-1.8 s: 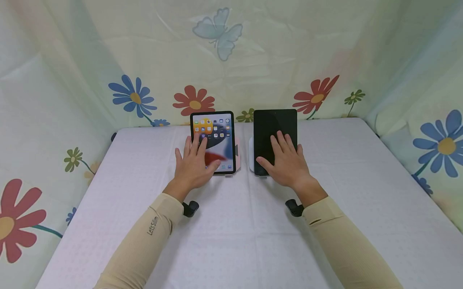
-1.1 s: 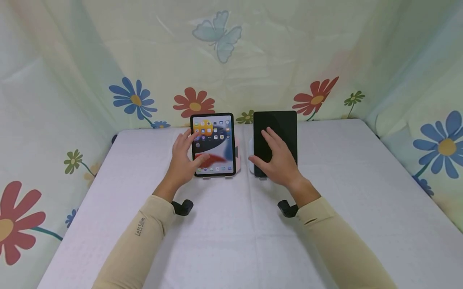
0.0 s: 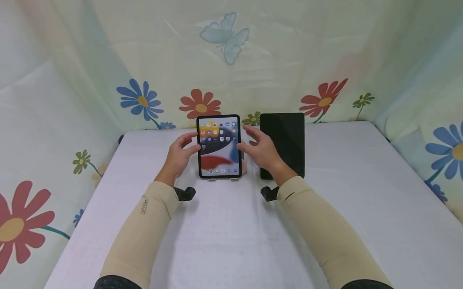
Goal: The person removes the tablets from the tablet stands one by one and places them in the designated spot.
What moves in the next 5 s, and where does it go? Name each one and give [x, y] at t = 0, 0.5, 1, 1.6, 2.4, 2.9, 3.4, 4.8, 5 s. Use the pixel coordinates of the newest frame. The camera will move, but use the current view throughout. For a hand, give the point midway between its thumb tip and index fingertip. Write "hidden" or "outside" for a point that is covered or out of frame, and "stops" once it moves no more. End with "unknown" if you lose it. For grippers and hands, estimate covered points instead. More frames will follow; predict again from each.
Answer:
tablet with colorful home screen: [219, 146] [219, 146] [220, 146] [220, 147] [220, 147] [219, 146] [219, 141] [209, 158] [207, 162]
left hand: [208, 139] [210, 139] [215, 139] [218, 139] [218, 138] [217, 137] [216, 134] [203, 149] [200, 154]
right hand: [250, 135] [247, 134] [244, 135] [243, 133] [243, 133] [243, 131] [243, 128] [240, 143] [237, 148]

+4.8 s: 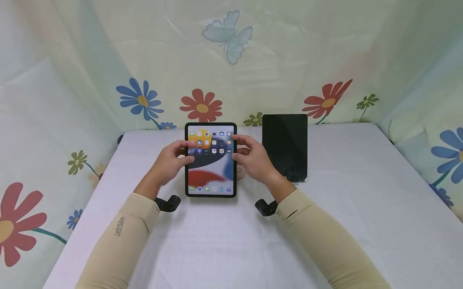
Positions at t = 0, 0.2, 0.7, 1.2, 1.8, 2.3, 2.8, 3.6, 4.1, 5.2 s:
tablet with colorful home screen: [211, 160] [208, 164] [200, 177] [191, 188] [181, 198] [175, 202] stops
left hand: [204, 151] [201, 156] [194, 167] [184, 178] [175, 187] [171, 192] [170, 193] stops
right hand: [242, 145] [239, 150] [232, 162] [221, 173] [212, 181] [206, 186] [204, 188] [205, 188] [205, 190] [206, 193]

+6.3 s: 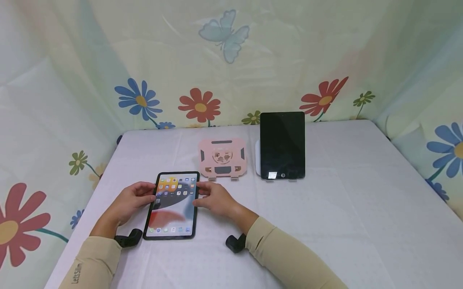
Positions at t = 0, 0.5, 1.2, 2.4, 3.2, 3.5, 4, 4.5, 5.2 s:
left hand: [167, 192] [165, 183] [206, 165] [267, 134] [278, 129] stops
right hand: [204, 193] [207, 190] [252, 174] [317, 133] [319, 128] [314, 130] [308, 129] [308, 128] [313, 126]

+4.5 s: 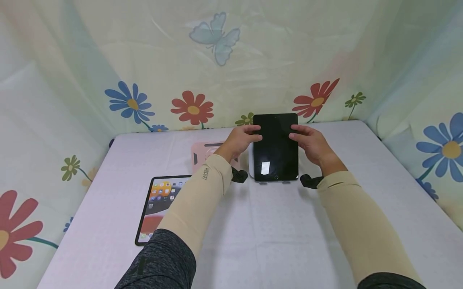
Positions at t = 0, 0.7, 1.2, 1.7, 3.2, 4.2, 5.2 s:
black tablet with dark screen: [276, 148] [280, 145] [285, 150] [295, 160] [319, 187] [328, 188] [331, 187]
left hand: [272, 132] [274, 130] [276, 134] [284, 144] [306, 170] [315, 172] [316, 171]
right hand: [301, 129] [305, 128] [314, 131] [324, 140] [348, 168] [357, 169] [358, 169]

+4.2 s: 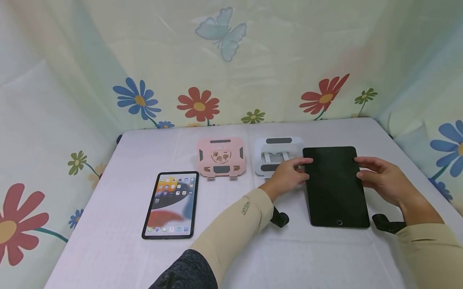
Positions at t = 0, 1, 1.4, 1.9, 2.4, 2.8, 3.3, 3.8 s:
left hand: [322, 170] [324, 169] [324, 172] [326, 175] [327, 178] stops

